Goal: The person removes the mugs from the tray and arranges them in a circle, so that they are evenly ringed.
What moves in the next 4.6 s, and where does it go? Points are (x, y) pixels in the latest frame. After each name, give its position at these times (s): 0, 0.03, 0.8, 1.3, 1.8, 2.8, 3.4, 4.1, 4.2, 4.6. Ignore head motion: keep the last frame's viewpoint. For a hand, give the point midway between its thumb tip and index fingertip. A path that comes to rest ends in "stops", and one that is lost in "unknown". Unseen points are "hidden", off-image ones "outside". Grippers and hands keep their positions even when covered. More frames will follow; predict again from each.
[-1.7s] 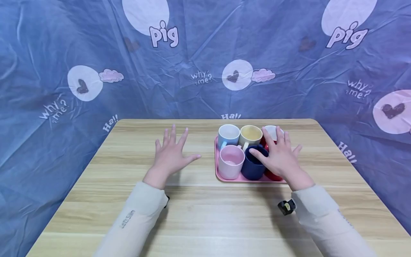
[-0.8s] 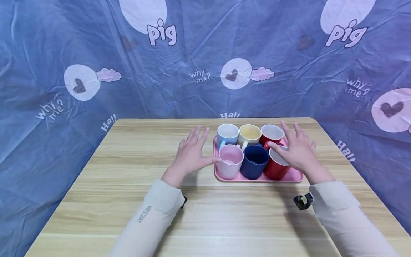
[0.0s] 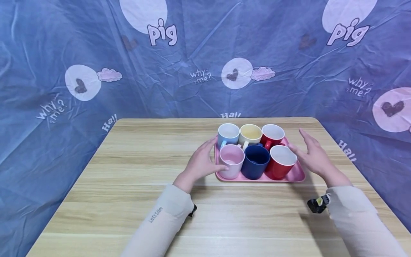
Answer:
pink mug: (231, 161) (231, 161) (231, 161) (231, 161) (231, 161) (231, 162) (230, 148) (197, 119) (193, 119) (184, 120)
left hand: (227, 153) (227, 153) (233, 157) (232, 157) (233, 158) (234, 158) (234, 143) (199, 115) (194, 114) (186, 115)
right hand: (302, 137) (303, 137) (313, 150) (312, 161) (306, 166) stops

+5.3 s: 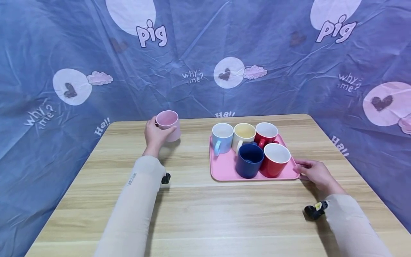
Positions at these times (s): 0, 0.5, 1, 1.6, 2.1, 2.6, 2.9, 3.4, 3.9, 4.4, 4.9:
pink mug: (168, 126) (167, 130) (168, 132) stops
left hand: (171, 122) (170, 126) (170, 128) (169, 129) (166, 121) (182, 115) (199, 119) (223, 132) (239, 145) (252, 155) (254, 157)

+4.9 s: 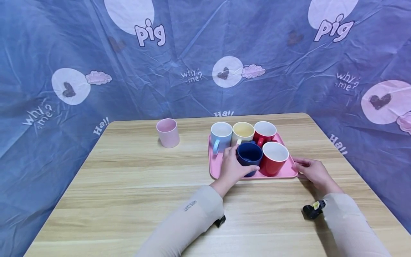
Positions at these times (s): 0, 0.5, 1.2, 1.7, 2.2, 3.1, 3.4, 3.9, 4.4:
navy blue mug: (249, 159) (248, 159) (248, 156) (252, 143) (236, 122) (178, 112) (162, 113) (143, 123) (141, 135)
left hand: (253, 155) (253, 155) (254, 151) (258, 137) (240, 115) (179, 105) (162, 106) (142, 116) (140, 129)

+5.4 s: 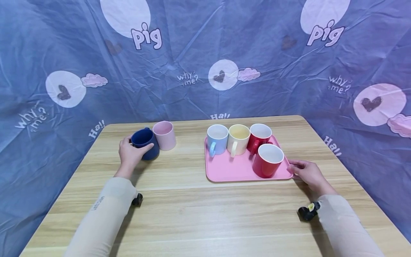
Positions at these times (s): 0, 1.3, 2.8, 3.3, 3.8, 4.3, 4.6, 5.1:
left hand: (145, 140) (144, 140) (195, 112) (231, 127) (261, 144) (271, 155) (274, 156) (275, 156)

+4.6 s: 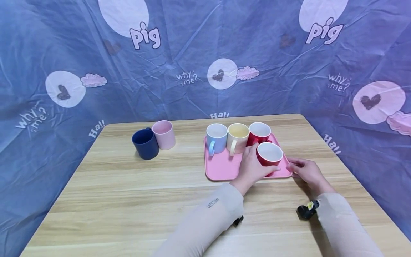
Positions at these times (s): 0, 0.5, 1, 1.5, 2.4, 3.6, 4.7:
red mug with white interior: (268, 159) (267, 159) (270, 159) (285, 147) (266, 114) (192, 115) (182, 140)
left hand: (273, 154) (274, 155) (276, 155) (292, 143) (270, 109) (193, 108) (183, 135)

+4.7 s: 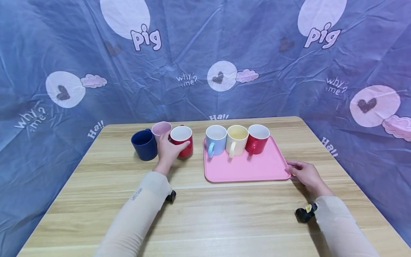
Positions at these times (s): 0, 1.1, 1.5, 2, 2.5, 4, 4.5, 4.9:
left hand: (183, 136) (182, 140) (182, 139) (181, 137) (178, 122) (214, 145) (216, 150) (217, 150)

